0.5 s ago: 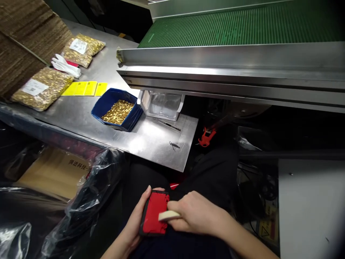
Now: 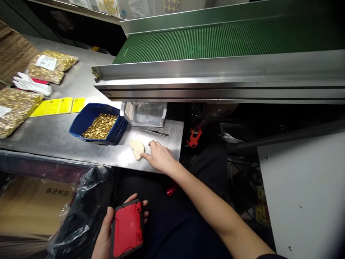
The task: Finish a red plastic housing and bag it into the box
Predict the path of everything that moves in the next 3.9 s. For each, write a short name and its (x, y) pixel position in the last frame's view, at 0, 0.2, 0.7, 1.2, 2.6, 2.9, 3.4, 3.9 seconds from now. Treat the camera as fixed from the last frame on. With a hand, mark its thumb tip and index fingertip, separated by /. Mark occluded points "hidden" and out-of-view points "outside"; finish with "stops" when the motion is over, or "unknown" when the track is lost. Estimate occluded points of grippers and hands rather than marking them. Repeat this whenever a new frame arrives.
red plastic housing with black rim: (128, 228) (128, 229) (133, 226) (141, 220) (147, 187) (151, 171) (144, 166) (144, 166)
orange air blow gun: (194, 137) (194, 137) (193, 144) (180, 214) (192, 142) (190, 143) (191, 140) (191, 140)
left hand: (118, 205)/(134, 198) (119, 208)/(134, 200) (118, 208)/(138, 197) (139, 210)/(141, 197) (140, 176)/(147, 169) (148, 163)/(146, 158) (141, 148)/(145, 147) (153, 110)/(151, 108)
right hand: (142, 154)/(150, 149) (176, 144)/(177, 144) (192, 145)/(190, 141) (189, 211)/(194, 205) (192, 143)/(190, 137) (199, 142)/(191, 133) (208, 162)/(207, 159) (207, 162)/(203, 161)

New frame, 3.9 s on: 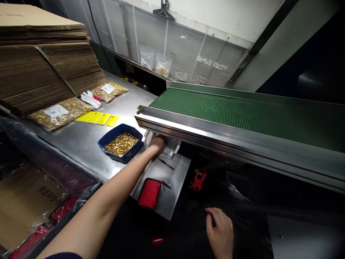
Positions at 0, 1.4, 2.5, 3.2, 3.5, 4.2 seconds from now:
red plastic housing with black rim: (150, 194) (150, 194) (150, 194) (150, 194) (152, 193) (134, 245)
small clear plastic bag: hidden (182, 203) (163, 213) (118, 223) (128, 224) hidden
left hand: (171, 141)/(168, 139) (166, 218)/(169, 220) (147, 203)/(144, 214) (117, 233)/outside (122, 230)/outside unknown
right hand: (210, 214)/(205, 212) (187, 219)/(193, 240) (178, 228)/(176, 221) (149, 209)/(142, 215) (151, 198)/(150, 202) outside/(144, 258)

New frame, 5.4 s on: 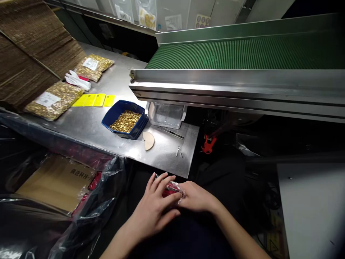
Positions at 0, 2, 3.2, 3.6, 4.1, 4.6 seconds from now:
red plastic housing with black rim: (171, 190) (63, 181) hidden hidden hidden hidden
small clear plastic bag: (172, 190) (68, 182) hidden hidden hidden hidden
small brass insert: hidden hidden hidden (125, 117) (153, 144) (186, 176)
left hand: (175, 210)/(182, 195) (81, 167)/(81, 174) (130, 119)/(126, 121) (131, 118)/(127, 119) (187, 173)/(185, 177) (190, 176)/(190, 175)
right hand: (173, 201)/(173, 201) (194, 178)/(197, 187) (225, 161)/(224, 167) (222, 159)/(221, 165) (187, 177)/(180, 174) (200, 176)/(198, 177)

